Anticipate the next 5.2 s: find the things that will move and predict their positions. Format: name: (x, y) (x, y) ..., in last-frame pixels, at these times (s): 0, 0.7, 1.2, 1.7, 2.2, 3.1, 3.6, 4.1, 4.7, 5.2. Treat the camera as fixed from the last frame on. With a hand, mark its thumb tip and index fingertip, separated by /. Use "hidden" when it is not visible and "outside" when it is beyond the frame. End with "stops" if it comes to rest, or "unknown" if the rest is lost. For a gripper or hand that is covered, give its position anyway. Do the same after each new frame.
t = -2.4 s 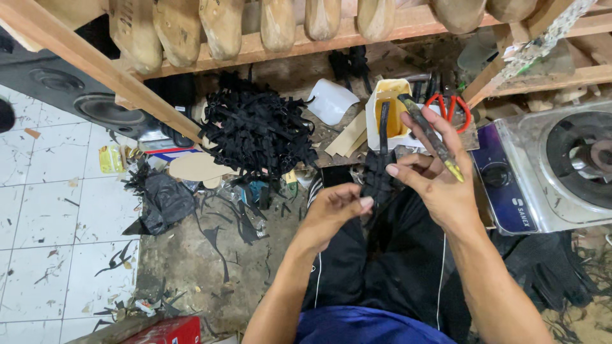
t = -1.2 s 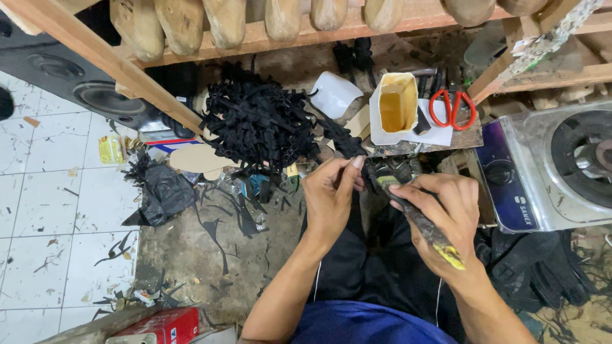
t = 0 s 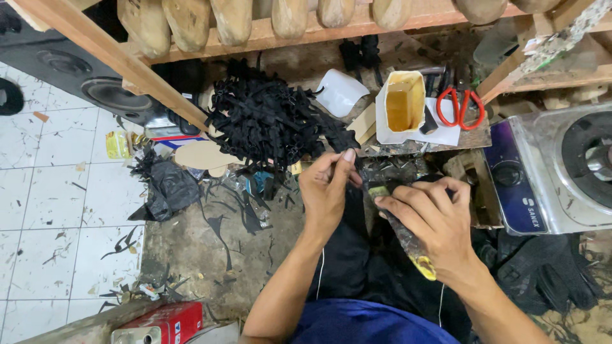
glue brush with yellow-tipped handle: (404, 232) (438, 220) (471, 238) (470, 235) (464, 227) (415, 99) (475, 82) (457, 112) (504, 141) (462, 151)
black woven strap piece: (338, 140) (332, 75) (340, 57) (333, 56) stops
black woven strap piece: hidden hidden hidden hidden (278, 115) (334, 180) (331, 183) (345, 197) (352, 198) (355, 201)
left hand: (351, 156)/(358, 159) (334, 85)/(340, 88) (339, 55)/(325, 54) (279, 89)/(282, 86) (282, 119)/(284, 113) (316, 156)/(320, 141) (327, 159)/(335, 148) (344, 165)/(348, 159) (359, 167)/(359, 154) (361, 167)/(365, 153)
right hand: (386, 217)/(381, 197) (416, 218)/(417, 205) (444, 232)/(448, 219) (444, 230)/(447, 216) (438, 223)/(441, 212) (403, 115)/(414, 103) (440, 92)/(447, 77) (428, 122)/(437, 112) (449, 149)/(456, 139) (414, 163)/(420, 150)

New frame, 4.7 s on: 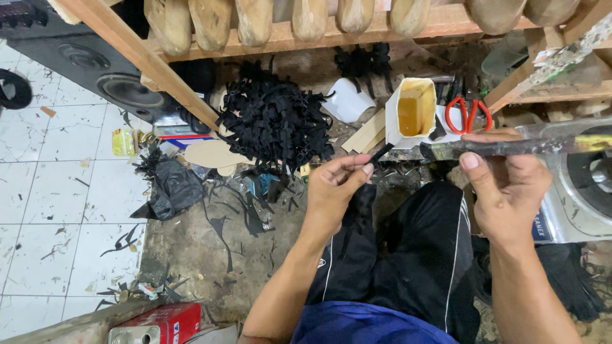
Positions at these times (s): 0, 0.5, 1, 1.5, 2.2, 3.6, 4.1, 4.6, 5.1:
glue brush with yellow-tipped handle: (516, 147) (474, 157) (482, 158) (477, 148) (452, 172) (424, 226) (421, 231) (479, 213) (480, 235)
black woven strap piece: (361, 201) (365, 205) (367, 209) (366, 210) (370, 195) (347, 137) (334, 134) (346, 149) (333, 86)
left hand: (369, 170)/(369, 157) (371, 170)/(375, 157) (372, 177)/(383, 164) (372, 181)/(386, 165) (364, 169)/(364, 144) (360, 160)/(360, 161) (347, 155)/(347, 163) (351, 171)/(351, 175) (337, 97)/(330, 110)
right hand: (461, 154)/(468, 144) (426, 167)/(432, 154) (427, 164)/(432, 151) (431, 155)/(439, 146) (410, 179)/(429, 141) (407, 209)/(402, 190) (403, 211)/(400, 194) (434, 197)/(441, 181) (445, 224)/(453, 210)

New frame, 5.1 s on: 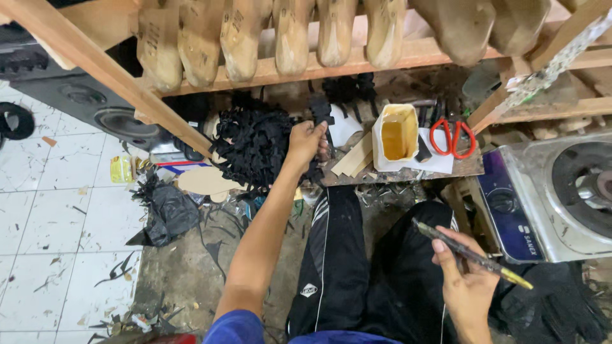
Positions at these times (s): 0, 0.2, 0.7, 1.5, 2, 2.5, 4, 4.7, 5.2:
glue brush with yellow-tipped handle: (471, 255) (492, 270) (496, 265) (486, 225) (414, 124) (421, 116) (435, 201) (459, 186) (422, 197)
black woven strap piece: (320, 113) (321, 92) (315, 96) stops
black woven strap piece: hidden hidden hidden (297, 188) (328, 274) (313, 259) (357, 261) (347, 256) (373, 215)
left hand: (326, 122)/(321, 134) (328, 93)/(325, 108) (269, 100)/(264, 98) (286, 166)/(285, 169) (331, 258)/(330, 244) (316, 241)/(317, 234) (363, 233)/(368, 208) (357, 235)/(369, 204) (358, 223)/(352, 195)
right hand: (436, 245)/(443, 231) (458, 255)/(464, 244) (461, 250)/(467, 240) (452, 216)/(454, 207) (406, 137)/(420, 135) (409, 138)/(424, 132) (398, 211)/(399, 199) (417, 187)/(419, 175) (380, 224)/(416, 166)

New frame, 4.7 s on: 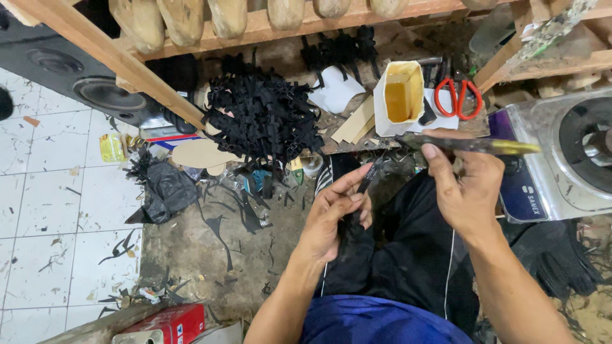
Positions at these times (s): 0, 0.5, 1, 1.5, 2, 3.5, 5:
glue brush with yellow-tipped handle: (469, 145) (429, 158) (463, 180) (413, 243) (399, 247) (451, 223) (464, 210)
black woven strap piece: (352, 222) (377, 179) (359, 153) (338, 137) (323, 142) (320, 57) (318, 52)
left hand: (362, 201)/(373, 169) (362, 188)/(355, 161) (367, 187)/(364, 193) (355, 164)/(350, 178) (342, 158)/(341, 172) (331, 58)/(330, 66) (297, 89)/(298, 73)
right hand: (424, 148)/(426, 135) (386, 188)/(424, 126) (423, 169)/(438, 141) (390, 219)/(389, 202) (386, 231)/(375, 208) (429, 218)/(431, 205) (434, 205)/(436, 193)

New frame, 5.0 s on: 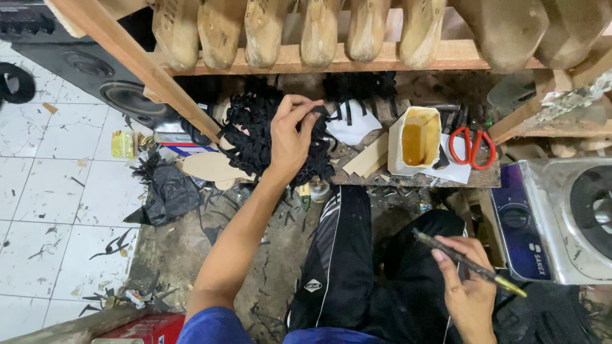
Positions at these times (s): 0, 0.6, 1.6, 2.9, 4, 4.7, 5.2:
glue brush with yellow-tipped handle: (469, 263) (426, 128) (463, 217) (470, 228) (454, 208) (412, 275) (422, 280)
black woven strap piece: (314, 129) (349, 247) (365, 266) (366, 264) (379, 209) (339, 175) (347, 179)
left hand: (315, 120)/(319, 105) (335, 231)/(338, 229) (369, 231)/(369, 209) (372, 239)/(372, 216) (381, 247)/(380, 248) (358, 199)/(355, 208) (367, 203)/(364, 210)
right hand: (438, 253)/(442, 241) (413, 146)/(422, 135) (413, 227)/(416, 212) (420, 233)/(422, 218) (415, 215)/(452, 173) (393, 255)/(391, 234) (404, 263)/(401, 238)

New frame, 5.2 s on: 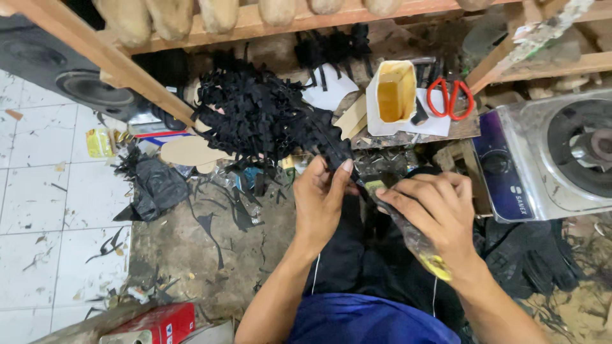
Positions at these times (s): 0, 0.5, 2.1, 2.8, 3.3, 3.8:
glue brush with yellow-tipped handle: (407, 227) (385, 236) (473, 249) (458, 233) (453, 232) (449, 228)
black woven strap piece: (327, 141) (317, 150) hidden hidden hidden hidden
left hand: (349, 163)/(347, 170) (329, 163)/(331, 166) (350, 53)/(349, 58) unknown
right hand: (389, 215)/(384, 190) (380, 234)/(371, 201) (442, 238)/(453, 225) (437, 229)/(451, 215) (431, 228)/(446, 214) (430, 215)/(435, 194)

